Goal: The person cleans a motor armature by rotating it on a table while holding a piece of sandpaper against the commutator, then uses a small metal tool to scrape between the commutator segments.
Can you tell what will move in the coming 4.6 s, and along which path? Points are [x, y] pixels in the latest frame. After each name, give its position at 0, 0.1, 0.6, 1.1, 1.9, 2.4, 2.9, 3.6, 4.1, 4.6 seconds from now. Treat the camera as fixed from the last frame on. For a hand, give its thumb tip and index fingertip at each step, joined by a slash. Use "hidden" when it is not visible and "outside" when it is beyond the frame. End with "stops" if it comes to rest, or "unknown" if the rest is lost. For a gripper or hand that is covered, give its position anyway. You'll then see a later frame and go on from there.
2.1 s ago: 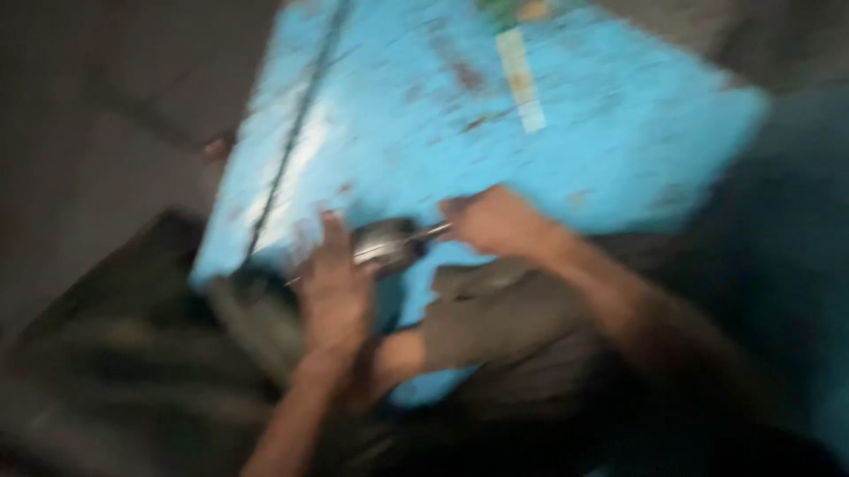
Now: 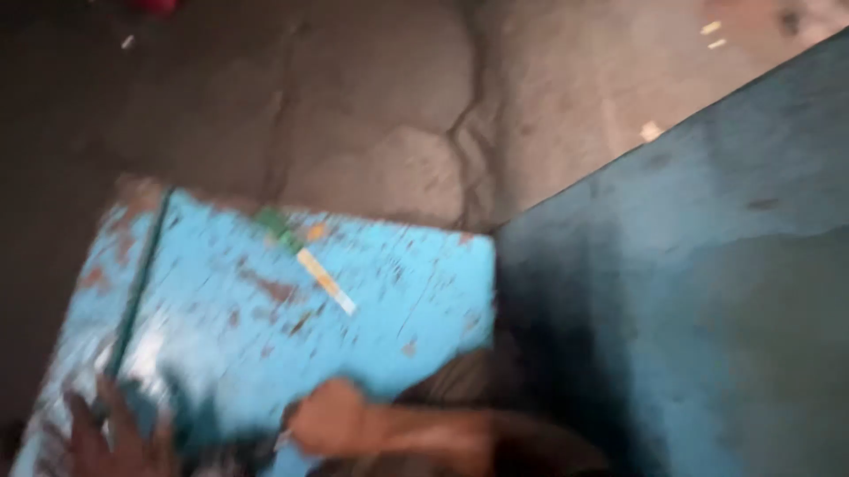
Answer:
metal motor armature: [225, 457] [199, 459] outside outside outside [169, 476] outside outside outside outside
dark sandpaper piece: hidden hidden [319, 411] [318, 402] [325, 398] [329, 376] [339, 386] [343, 386] [338, 377] [333, 383]
right hand: [306, 430]/[318, 425] [301, 433]/[320, 426] [314, 426]/[333, 414] [321, 417]/[334, 408] [326, 415]/[339, 404] [328, 391]/[341, 386] [347, 403]/[357, 392] [350, 400]/[357, 390] [353, 395]/[357, 387] [319, 406]/[344, 387]

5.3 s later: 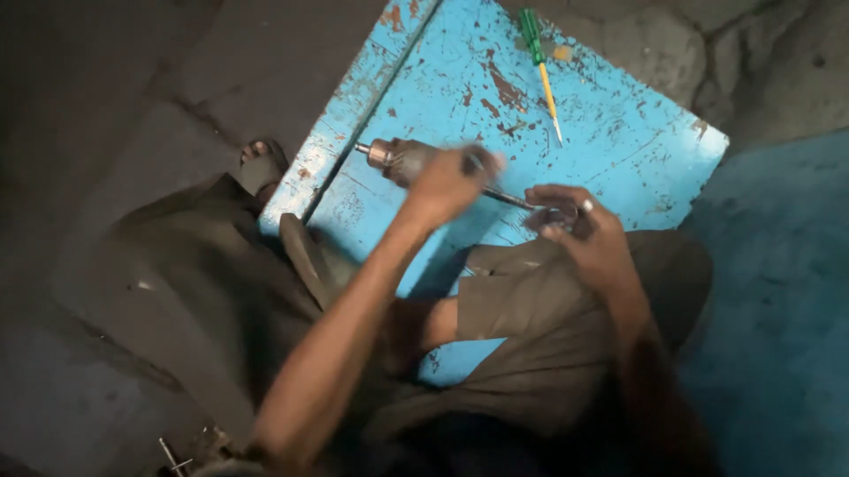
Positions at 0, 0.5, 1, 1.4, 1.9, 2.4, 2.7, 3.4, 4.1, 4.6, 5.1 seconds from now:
metal motor armature: [427, 171] [409, 224] [409, 224] [409, 224] [409, 224] [409, 224] [409, 224] [409, 224] [409, 224] [427, 222] [429, 183]
dark sandpaper piece: [557, 217] [506, 255] [472, 298] [468, 312] [471, 310] [463, 302] [470, 297] [458, 307] [487, 278] [547, 218] [520, 206]
left hand: [498, 157]/[485, 154] [487, 260]/[488, 255] [465, 315]/[468, 300] [474, 332]/[462, 304] [472, 334]/[459, 312] [466, 325]/[446, 298] [466, 313]/[438, 300] [460, 315]/[454, 288] [482, 274]/[474, 249] [467, 256]/[479, 200] [446, 224]/[467, 177]
right hand: [542, 232]/[541, 194] [507, 258]/[529, 195] [482, 303]/[469, 288] [484, 310]/[473, 289] [479, 315]/[473, 303] [477, 319]/[491, 314] [481, 307]/[504, 273] [470, 319]/[471, 286] [499, 282]/[499, 261] [546, 210]/[547, 197] [519, 212]/[506, 199]

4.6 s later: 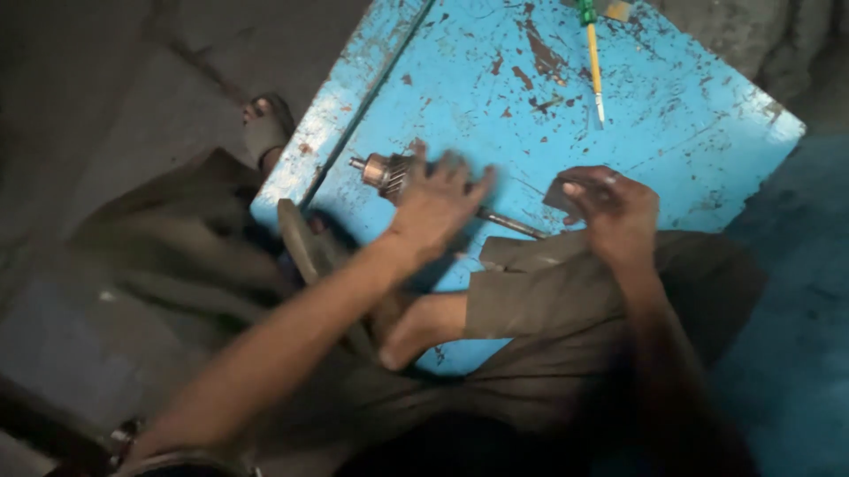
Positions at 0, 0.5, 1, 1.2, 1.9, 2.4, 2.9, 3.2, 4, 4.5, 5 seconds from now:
metal motor armature: [431, 191] [443, 122] [432, 118] [429, 122] [432, 133] [445, 122] [443, 124] [438, 127] [448, 124] [442, 123] [451, 120]
dark sandpaper piece: [565, 196] [536, 181] [521, 202] [514, 207] [527, 223] [510, 201] [532, 224] [526, 223] [535, 216] [547, 208] [556, 205]
left hand: [473, 231]/[491, 170] [452, 194]/[480, 143] [453, 189]/[473, 159] [455, 185]/[474, 158] [445, 186]/[471, 159] [452, 186]/[476, 160] [452, 179]/[476, 154] [453, 182]/[477, 157] [456, 180]/[478, 154] [448, 183]/[473, 150] [460, 185]/[505, 122]
right hand: [566, 187]/[568, 172] [535, 187]/[522, 171] [500, 215]/[499, 202] [502, 205]/[504, 197] [506, 219]/[512, 216] [501, 210]/[506, 204] [510, 217]/[517, 209] [508, 217]/[515, 207] [509, 212]/[513, 204] [534, 221]/[541, 211] [547, 213]/[552, 205]

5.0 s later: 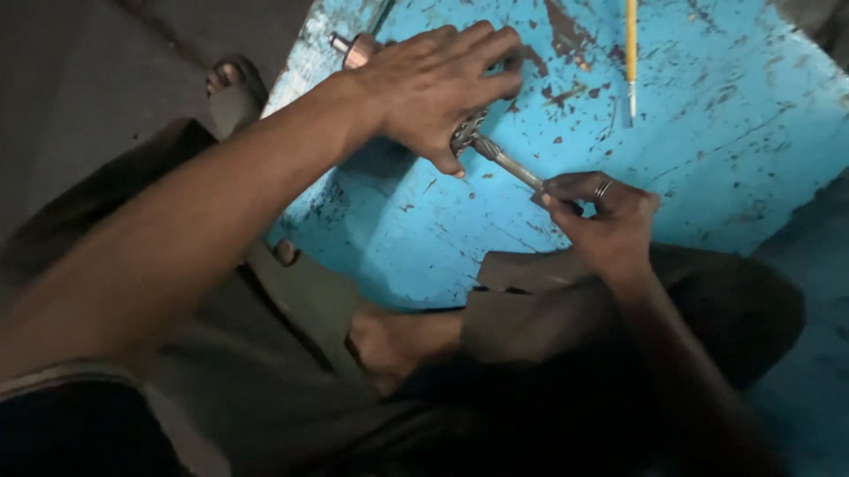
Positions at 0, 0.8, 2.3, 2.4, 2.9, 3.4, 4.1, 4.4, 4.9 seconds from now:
metal motor armature: [422, 99] [409, 95] [450, 80] [440, 107] [439, 123] [427, 172] outside outside outside
dark sandpaper piece: [560, 193] [550, 159] [591, 152] [592, 154] [595, 159] [584, 154] [621, 168] [631, 160] [623, 136]
left hand: [448, 166]/[504, 91] [414, 101]/[426, 81] outside [508, 61]/outside [491, 105]/[475, 31] [470, 207]/[450, 147] [531, 46]/outside outside [469, 78]/outside
right hand: [548, 202]/[555, 192] [544, 137]/[542, 143] [593, 134]/[607, 141] [592, 140]/[608, 149] [595, 148]/[604, 155] [591, 143]/[600, 151] [630, 139]/[631, 145] [650, 130]/[648, 135] [647, 109]/[648, 114]

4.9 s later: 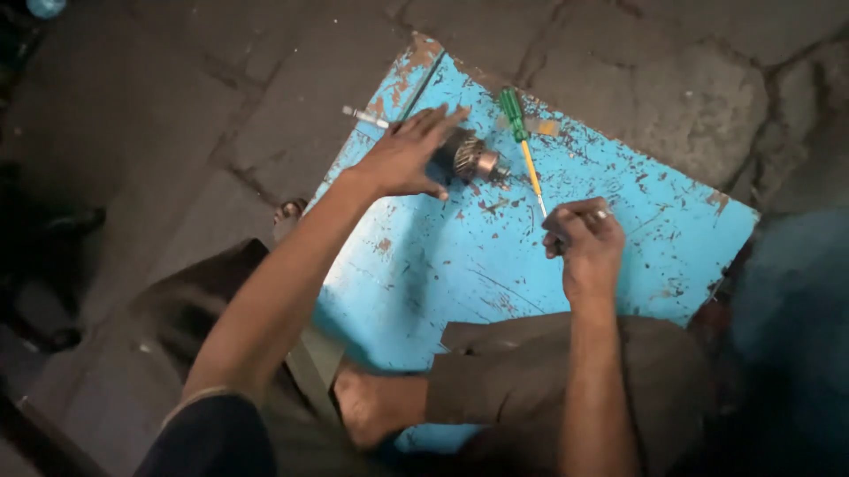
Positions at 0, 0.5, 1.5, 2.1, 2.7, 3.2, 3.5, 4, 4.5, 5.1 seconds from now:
metal motor armature: [444, 150] [433, 210] [448, 229] [446, 227] [446, 265] [444, 226] [449, 226] [449, 228] [451, 229] [450, 221]
dark sandpaper piece: [558, 231] [535, 227] [514, 253] [515, 249] [520, 266] [553, 232] [522, 234] [516, 232] [518, 232] [524, 235]
left hand: [443, 202]/[472, 119] [429, 243]/[453, 191] [448, 269]/[469, 211] [476, 195]/[460, 152] [459, 287]/[440, 239] [461, 193]/[455, 164] [460, 195]/[462, 179] [458, 196]/[456, 186] [459, 197]/[457, 190] [455, 190]/[445, 191]
right hand: [570, 211]/[572, 214] [520, 225]/[526, 219] [512, 249]/[516, 252] [513, 244]/[520, 248] [515, 253]/[525, 258] [530, 228]/[539, 225] [506, 235]/[514, 225] [505, 224]/[515, 220] [507, 229]/[509, 222] [522, 225]/[528, 216]

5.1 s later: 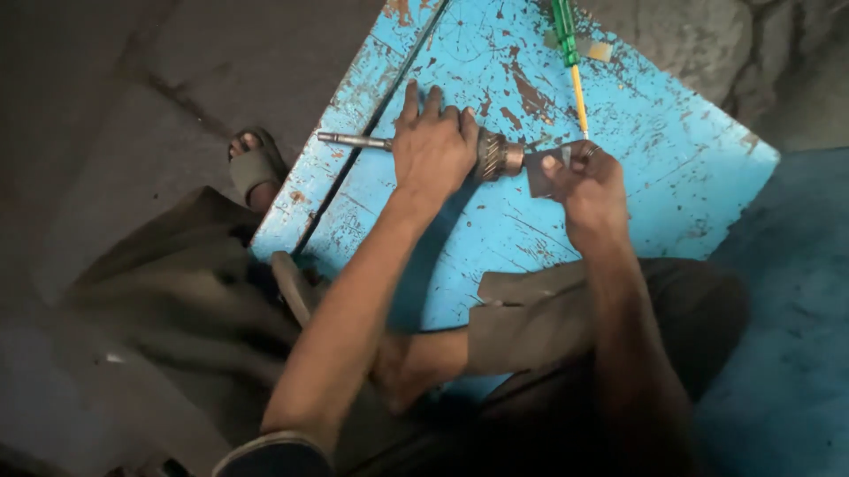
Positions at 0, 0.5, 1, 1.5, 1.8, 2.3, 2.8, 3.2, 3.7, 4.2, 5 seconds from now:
dark sandpaper piece: [544, 172] [522, 148] [537, 167] [535, 154] [523, 153] [527, 135] [530, 168] [525, 153] [529, 171] [525, 138] [528, 167]
left hand: [470, 114]/[453, 116] [463, 111]/[448, 113] [462, 112]/[447, 114] [468, 116]/[450, 121] [487, 111]/[470, 123] [488, 117]/[475, 131] [487, 113]/[474, 126] [488, 130]/[474, 143] [487, 119]/[475, 130] [488, 134]/[477, 142] [485, 126]/[474, 128]
right hand: [546, 160]/[549, 151] [541, 130]/[536, 122] [521, 154]/[532, 137] [524, 141]/[533, 143] [509, 138]/[522, 145] [513, 134]/[531, 136] [509, 138]/[524, 149] [510, 149]/[521, 157] [510, 139]/[522, 142] [509, 144]/[523, 154] [506, 140]/[523, 142]

